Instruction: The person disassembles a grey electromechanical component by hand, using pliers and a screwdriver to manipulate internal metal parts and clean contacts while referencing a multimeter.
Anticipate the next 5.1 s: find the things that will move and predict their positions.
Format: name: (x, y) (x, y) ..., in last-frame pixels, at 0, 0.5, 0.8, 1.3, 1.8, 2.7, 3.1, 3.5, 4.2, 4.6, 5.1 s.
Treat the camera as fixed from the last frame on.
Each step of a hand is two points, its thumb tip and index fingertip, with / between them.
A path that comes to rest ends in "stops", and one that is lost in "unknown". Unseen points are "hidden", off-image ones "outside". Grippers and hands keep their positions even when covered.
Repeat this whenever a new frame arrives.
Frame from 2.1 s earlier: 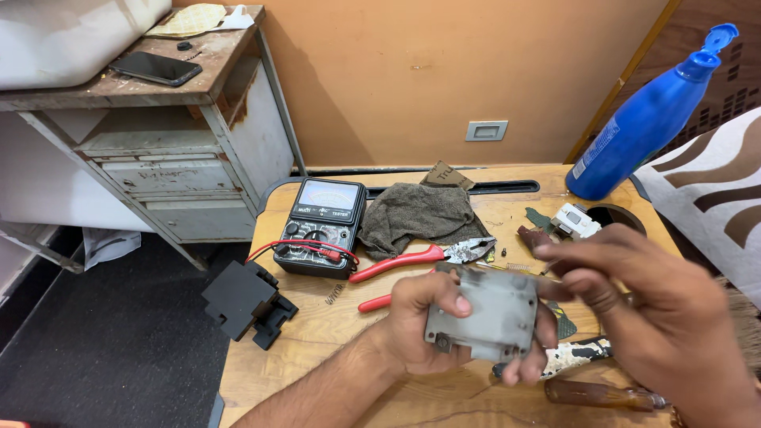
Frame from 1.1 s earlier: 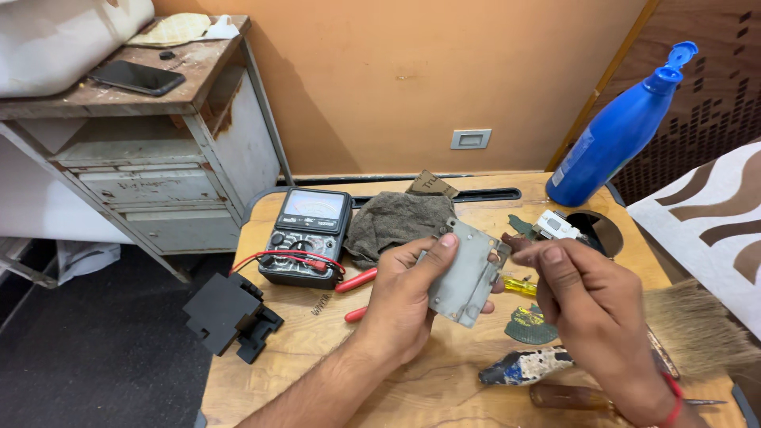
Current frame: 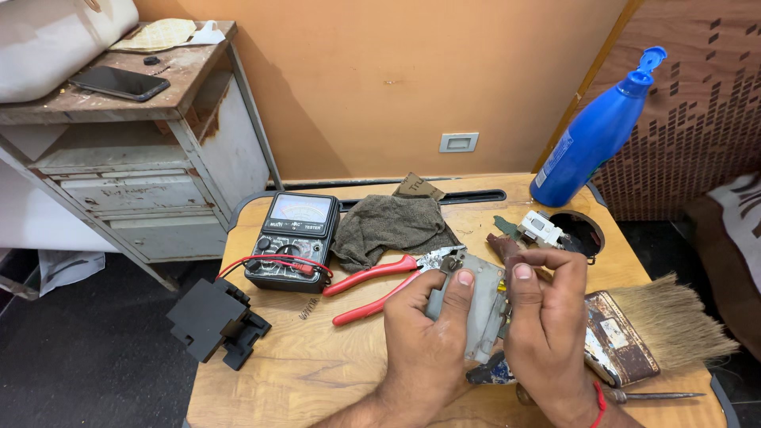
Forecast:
grey electromechanical component: (478, 307) (474, 305) (468, 300) (474, 303) (467, 297) (469, 297) (467, 293) (467, 291) (466, 291) (439, 276) (433, 266)
small folded reddish-brown sandpaper strip: (514, 264) (511, 278) (505, 280) (510, 262) (505, 273) (506, 262) (501, 275) (502, 281) (547, 260) (527, 262) (526, 246)
left hand: (466, 272)/(474, 298) (459, 270)/(466, 294) (457, 268)/(462, 293) (466, 273)/(469, 297) (458, 264)/(462, 290) (460, 265)/(460, 292) (460, 261)/(460, 288) (461, 259)/(462, 287) (455, 257)/(455, 287) (427, 239)/(437, 266) (417, 230)/(430, 257)
right hand: (519, 266)/(525, 258) (520, 268)/(521, 259) (513, 276)/(522, 270) (520, 264)/(528, 263) (512, 271)/(523, 270) (512, 262)/(523, 264) (508, 267)/(521, 269) (512, 264)/(522, 264) (577, 246)/(569, 234) (566, 259)/(554, 248) (553, 277)/(547, 242)

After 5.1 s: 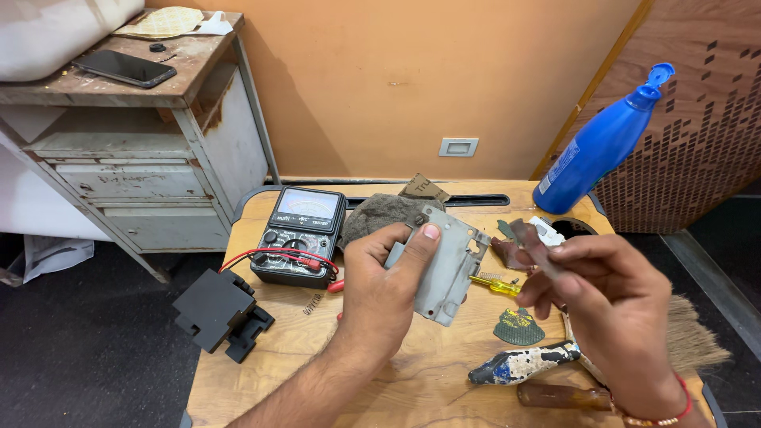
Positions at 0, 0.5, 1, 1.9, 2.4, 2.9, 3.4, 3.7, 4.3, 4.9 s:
grey electromechanical component: (444, 266) (453, 273) (460, 276) (485, 306) (477, 296) (472, 294) (492, 299) stops
small folded reddish-brown sandpaper strip: (536, 250) (548, 285) (511, 271) (519, 274) (509, 275) (507, 278) (523, 279) (522, 285) (511, 288) (520, 266)
left hand: (430, 230)/(440, 257) (442, 237)/(448, 266) (449, 240)/(453, 270) (478, 274)/(478, 295) (473, 266)/(472, 290) (472, 263)/(460, 286) (488, 279)/(478, 297) (487, 280)/(476, 300) (482, 272)/(467, 299) (480, 272)/(483, 298)
right hand: (563, 281)/(558, 246) (552, 274)/(544, 265) (521, 275)/(516, 243) (528, 265)/(538, 264) (519, 276)/(524, 271) (517, 277)/(499, 264) (536, 268)/(522, 283) (530, 277)/(522, 288) (517, 289)/(509, 292) (535, 255)/(515, 280)

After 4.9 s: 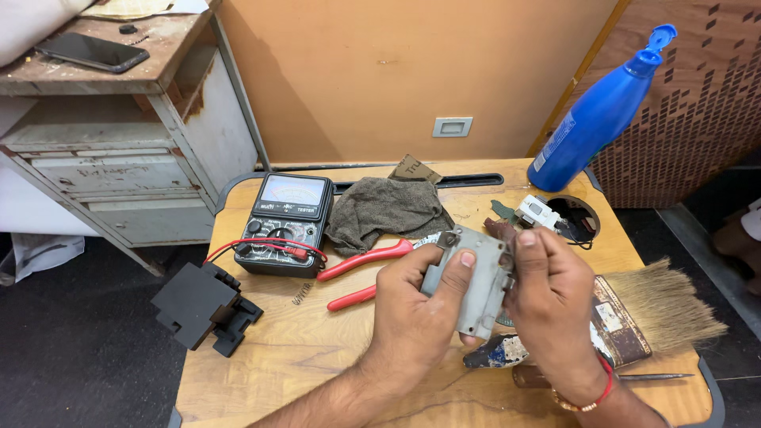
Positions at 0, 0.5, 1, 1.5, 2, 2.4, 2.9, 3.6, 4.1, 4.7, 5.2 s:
grey electromechanical component: (478, 283) (462, 276) (458, 280) (457, 281) (460, 294) (459, 307) (463, 319) (460, 325) (460, 325) (461, 335) (456, 302)
small folded reddish-brown sandpaper strip: (510, 247) (515, 243) (529, 236) (538, 229) (516, 260) (504, 258) (496, 307) (488, 326) (513, 330) (483, 353) (579, 267)
left hand: (468, 255)/(472, 281) (452, 240)/(467, 264) (450, 240)/(468, 264) (451, 240)/(464, 265) (462, 256)/(458, 279) (467, 266)/(467, 297) (477, 280)/(475, 308) (481, 287)/(478, 309) (471, 290)/(482, 310) (487, 302)/(480, 328) (466, 265)/(469, 291)
right hand: (525, 236)/(505, 262) (537, 244)/(517, 234) (530, 252)/(533, 245) (550, 264)/(541, 248) (524, 261)/(512, 259) (512, 278)/(515, 272) (503, 312)/(510, 301) (503, 322)/(509, 316) (525, 320)/(529, 320) (511, 362)/(504, 344) (585, 276)/(589, 267)

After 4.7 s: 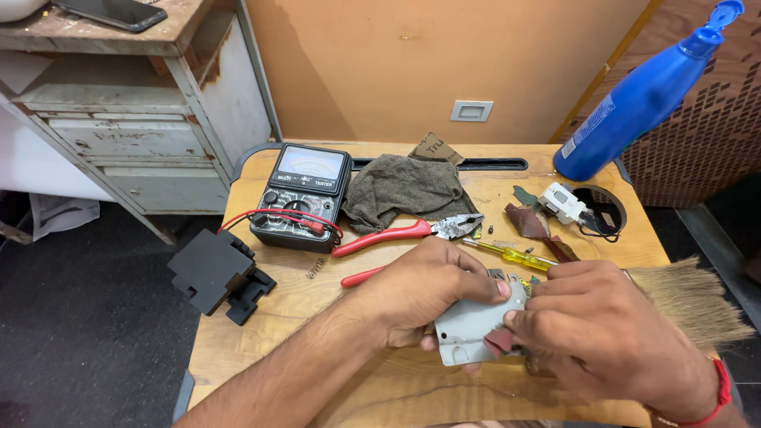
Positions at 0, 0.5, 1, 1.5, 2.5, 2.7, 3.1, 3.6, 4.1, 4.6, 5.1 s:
grey electromechanical component: (478, 321) (476, 287) (493, 277) (490, 279) (489, 273) (490, 273) (499, 278) (498, 278) (500, 280) (494, 279) (501, 279)
small folded reddish-brown sandpaper strip: (501, 340) (609, 257) (561, 261) (551, 261) (532, 234) (534, 237) (554, 242) (560, 239) (559, 240) (550, 240) (561, 239)
left hand: (508, 288)/(498, 314) (489, 248)/(490, 276) (499, 245)/(484, 273) (496, 246)/(474, 269) (485, 241)/(475, 264) (488, 242)/(476, 267) (497, 249)/(483, 276) (494, 245)/(489, 272) (495, 250)/(492, 280) (489, 248)/(486, 279) (495, 245)/(488, 275)
right hand: (529, 351)/(525, 332) (615, 267)/(619, 257) (556, 265)/(548, 246) (539, 260)/(544, 254) (531, 250)/(531, 226) (531, 255)/(545, 208) (542, 258)/(561, 213) (543, 255)/(571, 215) (544, 256)/(570, 216) (537, 255)/(558, 218) (545, 244)/(580, 208)

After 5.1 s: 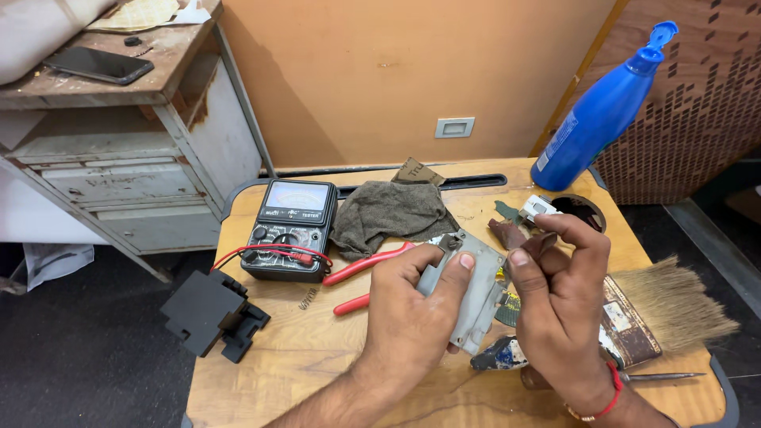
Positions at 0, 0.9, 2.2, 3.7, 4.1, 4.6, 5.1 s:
grey electromechanical component: (478, 291) (476, 294) (484, 296) (469, 287) (470, 288) (463, 279) (463, 284)
small folded reddish-brown sandpaper strip: (531, 248) (532, 258) (540, 243) (511, 262) (522, 244) (541, 257) (524, 274)
left hand: (469, 259)/(466, 289) (470, 263)/(468, 288) (479, 270)/(468, 292) (464, 260)/(452, 287) (466, 259)/(456, 278) (456, 251)/(444, 272) (463, 259)/(451, 280)
right hand: (518, 254)/(545, 218) (522, 272)/(530, 221) (529, 259)/(535, 209) (501, 280)/(517, 244) (508, 267)/(521, 233) (531, 271)/(525, 250) (502, 282)/(517, 264)

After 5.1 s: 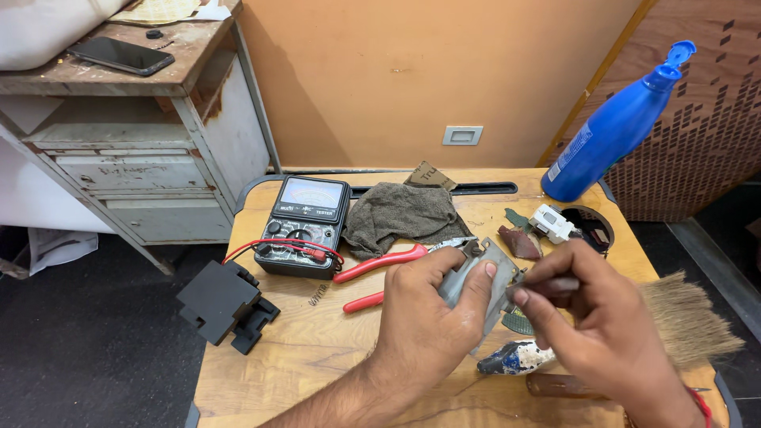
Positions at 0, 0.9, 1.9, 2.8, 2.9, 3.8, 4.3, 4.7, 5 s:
grey electromechanical component: (489, 292) (499, 310) (498, 317) (501, 322) (496, 317) (508, 316) stops
small folded reddish-brown sandpaper strip: (545, 287) (559, 308) (544, 328) (559, 321) (555, 316) (580, 326) (585, 308) (587, 305) (580, 308)
left hand: (491, 268)/(475, 288) (500, 277)/(484, 296) (506, 289)/(494, 304) (507, 289)/(493, 300) (507, 288)/(493, 300) (512, 287)/(498, 306) (506, 281)/(497, 304) (507, 283)/(495, 307) (508, 284)/(495, 310)
right hand: (522, 294)/(538, 277) (525, 318)/(533, 306) (519, 341)/(529, 331) (525, 332)/(559, 321) (525, 333)/(558, 323) (538, 329)/(562, 326) (530, 308)/(564, 314) stops

